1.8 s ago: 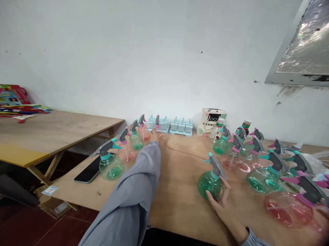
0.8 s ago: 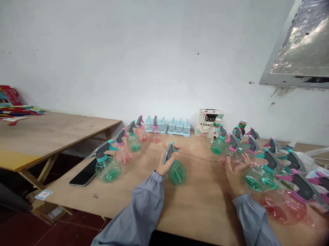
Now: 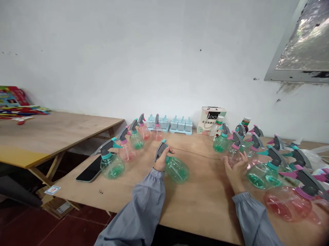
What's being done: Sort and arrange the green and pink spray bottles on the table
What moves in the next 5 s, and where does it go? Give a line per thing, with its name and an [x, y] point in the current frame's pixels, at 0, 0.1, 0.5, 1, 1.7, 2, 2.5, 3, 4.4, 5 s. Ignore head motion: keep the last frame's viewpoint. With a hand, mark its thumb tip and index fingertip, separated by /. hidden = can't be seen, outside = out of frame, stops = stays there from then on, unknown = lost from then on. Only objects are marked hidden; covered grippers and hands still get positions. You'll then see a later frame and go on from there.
green spray bottle: [175, 166] [174, 168] [175, 167] [158, 163] [151, 145] [152, 139] stops
pink spray bottle: [233, 154] [233, 155] [233, 155] [231, 156] [229, 158] [213, 164] [187, 169] [170, 168] [172, 168] [167, 168]
green spray bottle: [221, 142] [221, 142] [221, 142] [221, 142] [221, 142] [221, 142] [221, 142] [221, 143] [207, 166] [207, 166]
left hand: [170, 146]/[172, 151] [170, 146]/[172, 152] [171, 148]/[173, 149] [166, 147]/[164, 144] [156, 143]/[148, 139] [158, 136]/[148, 132] [194, 164]/[185, 142] [177, 151]/[175, 141] [159, 147]/[164, 148] [167, 149]/[168, 147]

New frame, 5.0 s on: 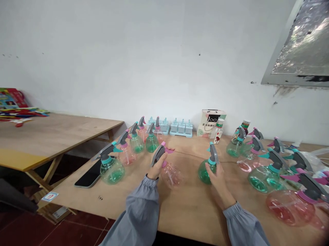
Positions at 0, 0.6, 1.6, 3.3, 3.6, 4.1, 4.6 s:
pink spray bottle: [169, 171] [144, 159] [143, 156] stops
green spray bottle: [208, 169] [209, 170] [203, 168] [174, 171] [177, 170] [176, 176] [175, 176]
pink spray bottle: [293, 204] [293, 204] [293, 204] [223, 180] [214, 166] stops
left hand: [168, 151]/[169, 149] [148, 145]/[144, 147] [156, 154]/[156, 148] [178, 151]/[177, 145] [176, 146]/[177, 149] [178, 149]/[179, 152] [174, 147]/[177, 153]
right hand: [206, 163]/[208, 160] [206, 163]/[209, 160] [200, 169]/[206, 160] [217, 175]/[222, 168] [209, 162]/[217, 158] stops

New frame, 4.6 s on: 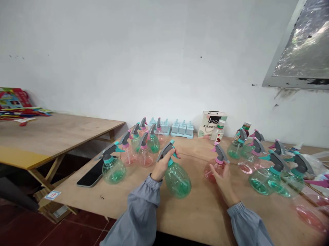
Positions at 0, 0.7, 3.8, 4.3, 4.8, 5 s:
green spray bottle: [177, 176] [159, 178] [136, 172] stops
pink spray bottle: [215, 169] [216, 170] [183, 176] [178, 173] [174, 171] [174, 167]
green spray bottle: [267, 179] [267, 179] hidden [218, 173] stops
left hand: [176, 148]/[178, 154] [169, 157]/[167, 159] [183, 152]/[183, 154] unknown

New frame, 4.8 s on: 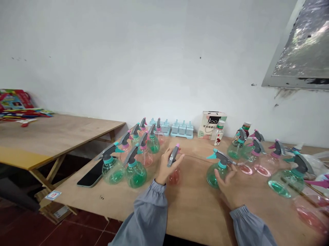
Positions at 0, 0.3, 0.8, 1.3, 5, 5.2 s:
pink spray bottle: [174, 171] [174, 167] [177, 149] [171, 135] [173, 131] [173, 131]
green spray bottle: [218, 173] [218, 174] [218, 173] [212, 171] [180, 169] [177, 167]
pink spray bottle: [251, 161] [251, 161] [251, 161] [251, 161] [213, 167] [213, 167]
left hand: [183, 154]/[181, 151] [182, 159]/[174, 145] [179, 154]/[172, 144] [175, 136]/[167, 130] [180, 154]/[179, 151] [178, 153]/[177, 150]

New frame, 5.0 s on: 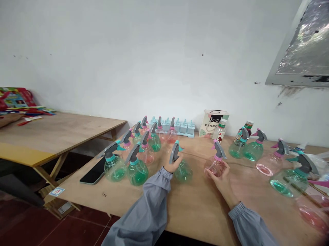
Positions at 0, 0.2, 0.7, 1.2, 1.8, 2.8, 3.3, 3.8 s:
green spray bottle: [181, 167] [178, 165] [172, 156] [171, 145] stops
pink spray bottle: [215, 165] [215, 165] [215, 166] [213, 167] [202, 170] [187, 170] [186, 172] [186, 172]
green spray bottle: [238, 147] [238, 147] [238, 147] [238, 147] [238, 147] [228, 158] [217, 171] [217, 170]
left hand: [181, 152]/[180, 149] [180, 151]/[178, 149] [176, 150]/[170, 143] [172, 139]/[168, 136] [209, 164]/[202, 150] [189, 148]/[187, 155] [189, 150]/[187, 151] [188, 150]/[186, 156]
right hand: [207, 170]/[221, 161] [207, 170]/[220, 161] [207, 170]/[220, 161] [205, 172]/[218, 161] [197, 177]/[205, 164] [229, 149]/[233, 150] [217, 166]/[221, 162] [217, 168]/[224, 162]

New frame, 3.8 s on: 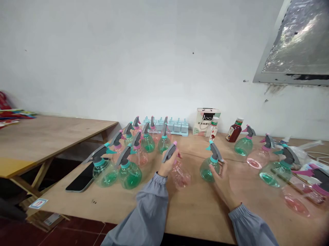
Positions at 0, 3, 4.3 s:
pink spray bottle: [179, 172] [159, 152] [159, 152]
green spray bottle: [210, 167] [172, 183] [168, 187]
pink spray bottle: [303, 195] [227, 183] [208, 173]
left hand: [181, 149]/[179, 156] [177, 160]/[177, 156] [172, 160]/[174, 163]
right hand: [210, 165]/[217, 158] [221, 165]/[223, 170] [206, 160]/[207, 162]

